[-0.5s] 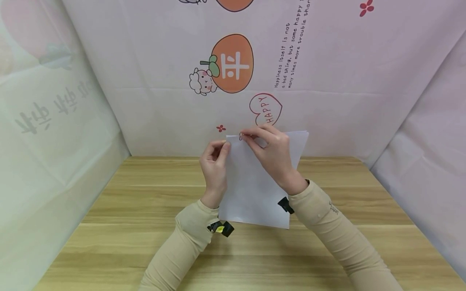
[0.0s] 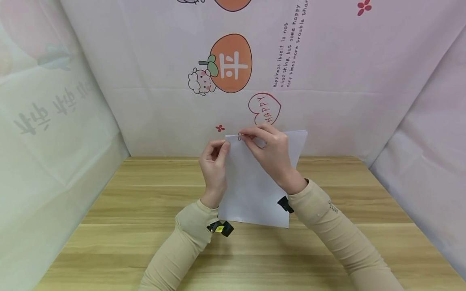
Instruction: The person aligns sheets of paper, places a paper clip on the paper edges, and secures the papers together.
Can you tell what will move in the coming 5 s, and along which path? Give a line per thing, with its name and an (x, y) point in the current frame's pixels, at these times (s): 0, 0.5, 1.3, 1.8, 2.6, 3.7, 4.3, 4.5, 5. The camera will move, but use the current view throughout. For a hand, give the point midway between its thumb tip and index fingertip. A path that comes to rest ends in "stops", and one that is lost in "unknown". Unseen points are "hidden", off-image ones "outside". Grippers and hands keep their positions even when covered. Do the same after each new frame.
right hand: (246, 134) (246, 135) (245, 136) (246, 136) (245, 137) (271, 129) (290, 129) (294, 131) (301, 136)

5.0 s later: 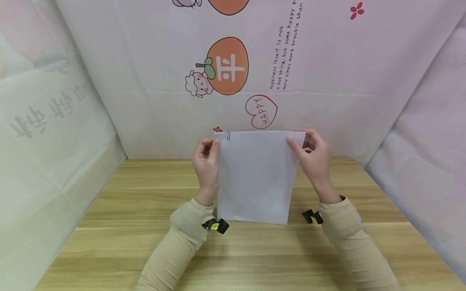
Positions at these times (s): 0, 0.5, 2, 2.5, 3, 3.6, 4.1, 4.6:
left hand: (223, 140) (223, 140) (227, 148) (228, 158) (228, 165) stops
right hand: (297, 137) (290, 152) (281, 166) (281, 165) (281, 165) (281, 163) (280, 167) (278, 168)

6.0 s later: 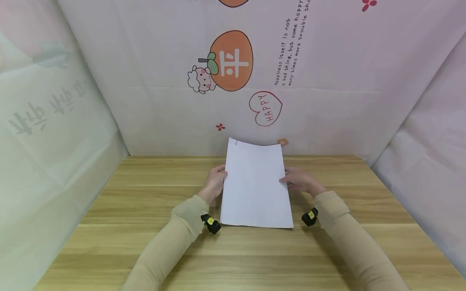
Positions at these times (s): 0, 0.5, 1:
red paper clip: (237, 142) (234, 150) (232, 156)

